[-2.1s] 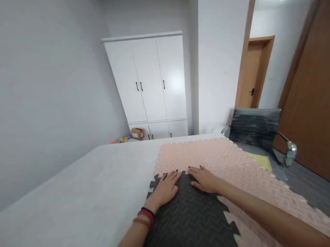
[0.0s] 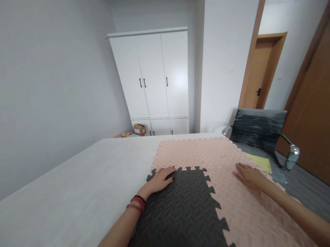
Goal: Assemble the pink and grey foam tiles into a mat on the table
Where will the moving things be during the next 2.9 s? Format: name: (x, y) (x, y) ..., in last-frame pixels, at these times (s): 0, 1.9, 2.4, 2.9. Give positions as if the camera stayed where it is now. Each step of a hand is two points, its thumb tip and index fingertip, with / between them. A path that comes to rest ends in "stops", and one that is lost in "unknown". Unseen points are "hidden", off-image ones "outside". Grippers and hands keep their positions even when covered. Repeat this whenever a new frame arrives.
pink foam tile: (217, 150) (224, 154) (226, 154) (187, 148)
pink foam tile: (253, 198) (271, 207) (271, 222) (191, 203)
left hand: (173, 180)/(176, 170) outside/(222, 240) outside/(221, 240) outside/(224, 246)
right hand: (236, 173)/(236, 167) outside (273, 205)/(286, 167) outside/(210, 223)

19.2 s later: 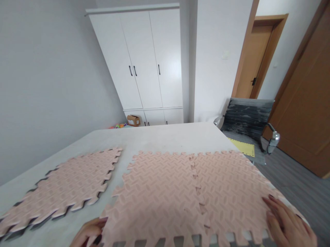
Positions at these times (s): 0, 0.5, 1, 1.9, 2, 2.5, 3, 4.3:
right hand: (270, 216)/(265, 200) (270, 216)/(266, 201) (270, 216)/(265, 200) (239, 200)/(233, 183) (217, 199)/(209, 179) (196, 196)/(191, 177) (191, 169)/(189, 160) (190, 165)/(189, 157)

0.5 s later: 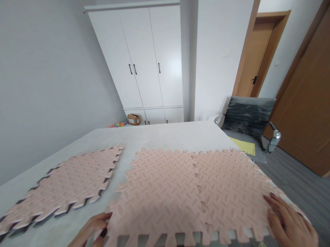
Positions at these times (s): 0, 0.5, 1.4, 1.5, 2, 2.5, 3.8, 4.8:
pink foam tile: (73, 180) (73, 180) (73, 180) (73, 180) (73, 180) (73, 180) (73, 180) (68, 186)
right hand: (272, 214)/(267, 199) (271, 214)/(266, 198) (241, 198)/(234, 181) (218, 197)/(210, 177) (197, 194)/(192, 175) (192, 168)/(190, 158) (191, 163)/(189, 156) (192, 163)/(190, 156)

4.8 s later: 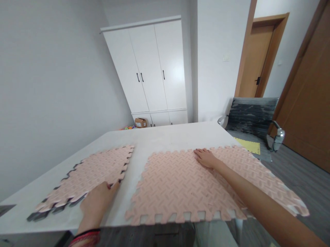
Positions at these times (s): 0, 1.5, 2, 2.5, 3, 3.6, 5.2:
pink foam tile: (96, 172) (212, 135) stops
left hand: (119, 180)/(111, 190) (199, 148)/(198, 144) (201, 151)/(199, 146) (211, 154)/(210, 148) (215, 153)/(213, 148) (218, 154)/(216, 149) (225, 153)/(223, 148)
right hand: (196, 157)/(194, 152) (236, 140)/(236, 142) (237, 142)/(237, 140) (237, 143)/(237, 141) (237, 142)/(237, 141) (230, 144)/(238, 140) (235, 143)/(237, 141)

